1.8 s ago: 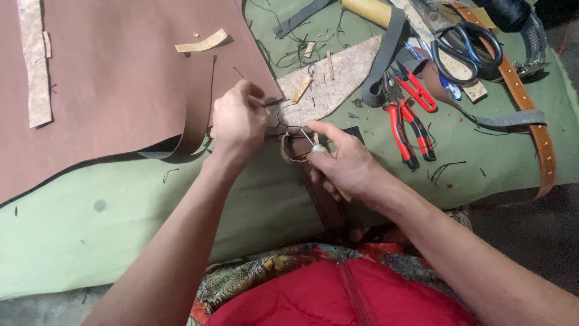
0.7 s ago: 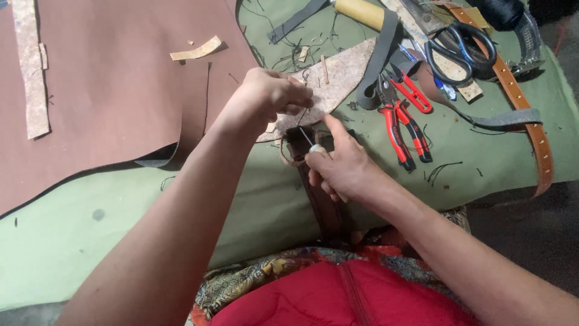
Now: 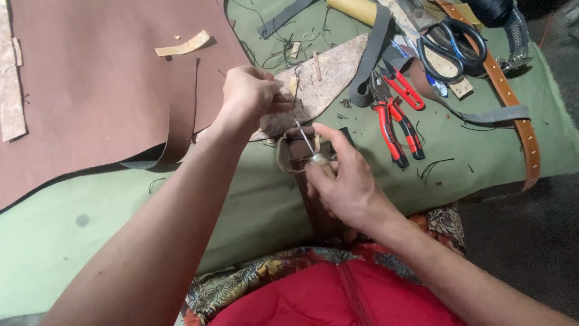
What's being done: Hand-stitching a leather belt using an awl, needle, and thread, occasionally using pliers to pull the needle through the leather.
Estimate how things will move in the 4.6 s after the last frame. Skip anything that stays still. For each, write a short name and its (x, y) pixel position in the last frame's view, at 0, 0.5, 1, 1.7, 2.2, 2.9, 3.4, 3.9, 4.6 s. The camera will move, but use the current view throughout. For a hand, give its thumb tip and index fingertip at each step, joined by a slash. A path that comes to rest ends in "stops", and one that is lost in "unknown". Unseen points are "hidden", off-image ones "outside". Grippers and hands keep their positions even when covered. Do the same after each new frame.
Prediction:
wooden-handled awl: (318, 161) (303, 152) (300, 124) (311, 140) (306, 140) (306, 138) (306, 140) (304, 144) (305, 145)
dark brown leather belt with tan loop: (311, 199) (308, 198) (308, 194) (309, 188) (306, 187) (305, 187) (307, 188) stops
needle with black thread: (295, 96) (301, 95) (314, 99) (296, 106) (279, 107) (280, 106) (281, 108) stops
left hand: (277, 86)/(275, 80) (303, 91)/(296, 87) (380, 131)/(382, 132) (267, 112)/(263, 108) (274, 109)/(273, 110) (277, 105)/(280, 109) (272, 107)/(273, 113) (274, 112)/(273, 116) (279, 112)/(278, 116)
right hand: (313, 167)/(313, 128) (296, 159)/(301, 127) (303, 140)/(299, 132) (300, 138)/(307, 113) (294, 143)/(299, 113) (293, 143)/(301, 114) (297, 147)/(298, 114) (301, 154)/(291, 110) (299, 152)/(298, 107)

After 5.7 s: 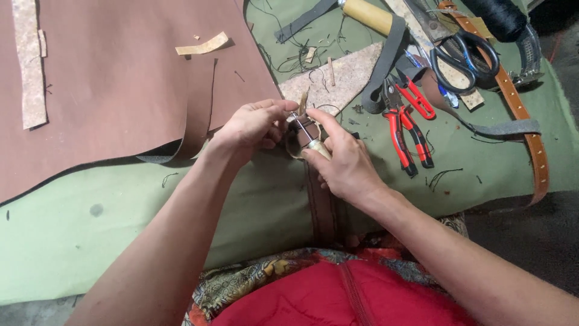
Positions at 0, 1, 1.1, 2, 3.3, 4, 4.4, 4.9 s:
wooden-handled awl: (318, 147) (320, 148) (320, 149) (321, 145) (320, 146) (327, 170) (331, 164) (332, 161)
needle with black thread: (297, 112) (299, 115) (299, 116) (306, 115) (307, 118) stops
left hand: (286, 113)/(294, 107) (294, 122)/(297, 123) (294, 123)/(298, 124) (308, 116)/(306, 120) (302, 122)/(304, 123) (302, 122)/(304, 127) (299, 124)/(301, 128) (302, 130)/(305, 129)
right hand: (312, 150)/(309, 113) (309, 154)/(310, 115) (310, 154)/(312, 117) (314, 144)/(328, 136) (319, 146)/(312, 132) stops

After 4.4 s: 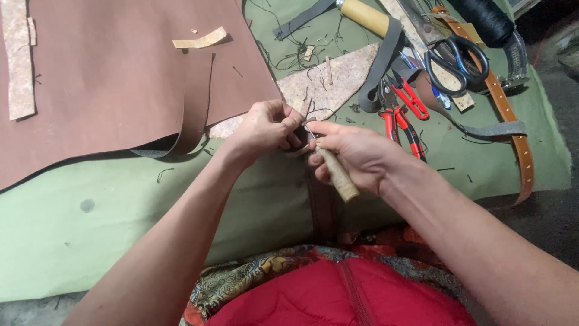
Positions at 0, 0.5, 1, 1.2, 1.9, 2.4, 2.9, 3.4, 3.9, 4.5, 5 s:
wooden-handled awl: (328, 161) (329, 158) (331, 158) (336, 157) (363, 106) (382, 72) stops
dark brown leather belt with tan loop: (322, 192) (321, 190) (325, 191) (325, 190) (319, 181) (318, 179) (318, 179) (318, 180) (316, 178) (317, 178) (319, 183)
needle with black thread: (308, 116) (309, 115) (311, 112) (312, 112) (303, 115) (312, 113) (315, 112) (317, 104) (310, 111) (304, 104) (314, 118)
left hand: (298, 121)/(299, 125) (300, 127)/(303, 126) (296, 124)/(301, 122) (299, 124)/(303, 120) (295, 118)/(297, 124) (297, 123)/(301, 119) (307, 129)/(291, 116) (299, 127)/(294, 123) (300, 121)/(297, 121) (293, 120)/(294, 122) (307, 122)/(296, 126)
right hand: (319, 149)/(306, 129) (321, 147)/(306, 128) (319, 144)/(311, 119) (318, 134)/(311, 119) (381, 67)/(371, 23) (324, 118)/(324, 111) (328, 118)/(331, 110) (337, 97)/(335, 101) (327, 112)/(325, 111) (311, 91)/(305, 89) (327, 97)/(310, 91)

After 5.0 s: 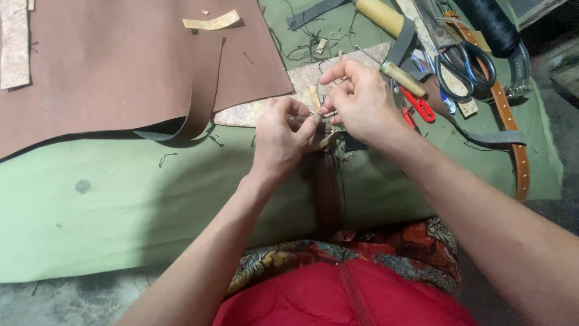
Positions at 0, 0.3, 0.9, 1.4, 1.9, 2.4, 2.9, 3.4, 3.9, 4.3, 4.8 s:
needle with black thread: (324, 113) (323, 108) (320, 109) (321, 109) (322, 109) (321, 109) (322, 109) (321, 102) (333, 88) (330, 86) (334, 94)
left hand: (316, 117)/(305, 120) (313, 119)/(311, 119) (310, 121)/(309, 124) (311, 114)/(312, 113) (319, 108)/(321, 109) (309, 103)/(306, 93) (313, 109)/(311, 81) (309, 99)/(307, 75) (328, 81)/(326, 59) (322, 70)/(317, 54) (326, 98)/(309, 128)
right hand: (340, 92)/(323, 85) (345, 99)/(332, 92) (342, 102)/(330, 96) (342, 100)/(331, 96) (340, 102)/(329, 98) (340, 104)/(328, 100) (338, 104)/(326, 98) (340, 103)/(328, 94) (331, 98)/(330, 100) (333, 95)/(333, 94) (334, 89)/(336, 90)

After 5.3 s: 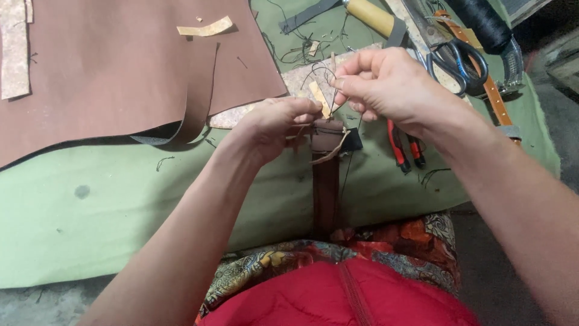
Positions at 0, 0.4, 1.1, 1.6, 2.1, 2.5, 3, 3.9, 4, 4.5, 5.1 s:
needle with black thread: (332, 93) (329, 95) (328, 99) (329, 99) (340, 81) (319, 107) (315, 113) (319, 104) (318, 104) (318, 103) (322, 95)
left hand: (321, 109)/(307, 113) (304, 118)/(297, 123) (316, 118)/(325, 114) (322, 119)/(328, 121) (319, 116)/(316, 122) (319, 120)/(317, 119) (312, 114)/(309, 114) (320, 96)/(317, 101) (322, 92)/(315, 98) (318, 82)/(311, 88) (322, 82)/(322, 86)
right hand: (335, 86)/(338, 83) (331, 83)/(336, 83) (328, 85)/(332, 86) (330, 84)/(333, 83) (358, 48)/(364, 54) (384, 20)/(387, 28) (315, 126)/(311, 124) (318, 120)/(320, 129) (317, 120)/(321, 128) (320, 123)/(316, 115) (319, 110)/(320, 112)

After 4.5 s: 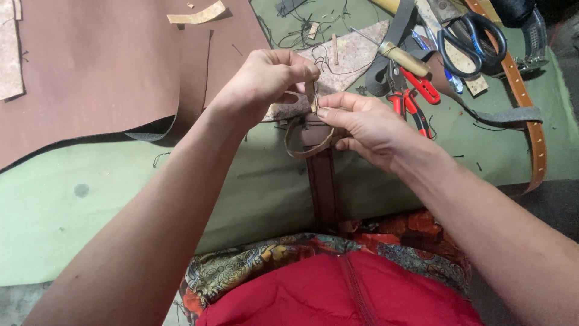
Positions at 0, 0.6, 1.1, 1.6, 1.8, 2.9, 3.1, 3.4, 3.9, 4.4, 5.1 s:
needle with black thread: (317, 92) (322, 83) (320, 74) (317, 87) (317, 87) (317, 88) (320, 89) (315, 89) (326, 87) (325, 88) (322, 98)
left hand: (317, 70)/(308, 77) (321, 69)/(321, 74) (315, 37)/(319, 44) (326, 107)/(320, 105) (325, 103)/(322, 102) (314, 78)/(311, 82) (324, 71)/(318, 78) (314, 79)/(316, 85) (320, 89)/(312, 89) (337, 100)/(327, 102) (325, 99)/(307, 113)
right hand: (320, 114)/(316, 106) (319, 100)/(319, 102) (320, 96)/(321, 95) (319, 92)/(321, 90) (319, 88)/(321, 88) (325, 86)/(326, 94) (326, 99)/(327, 101) (323, 94)/(329, 101) (324, 87)/(329, 92) (326, 88)/(333, 94) (334, 110)/(316, 97)

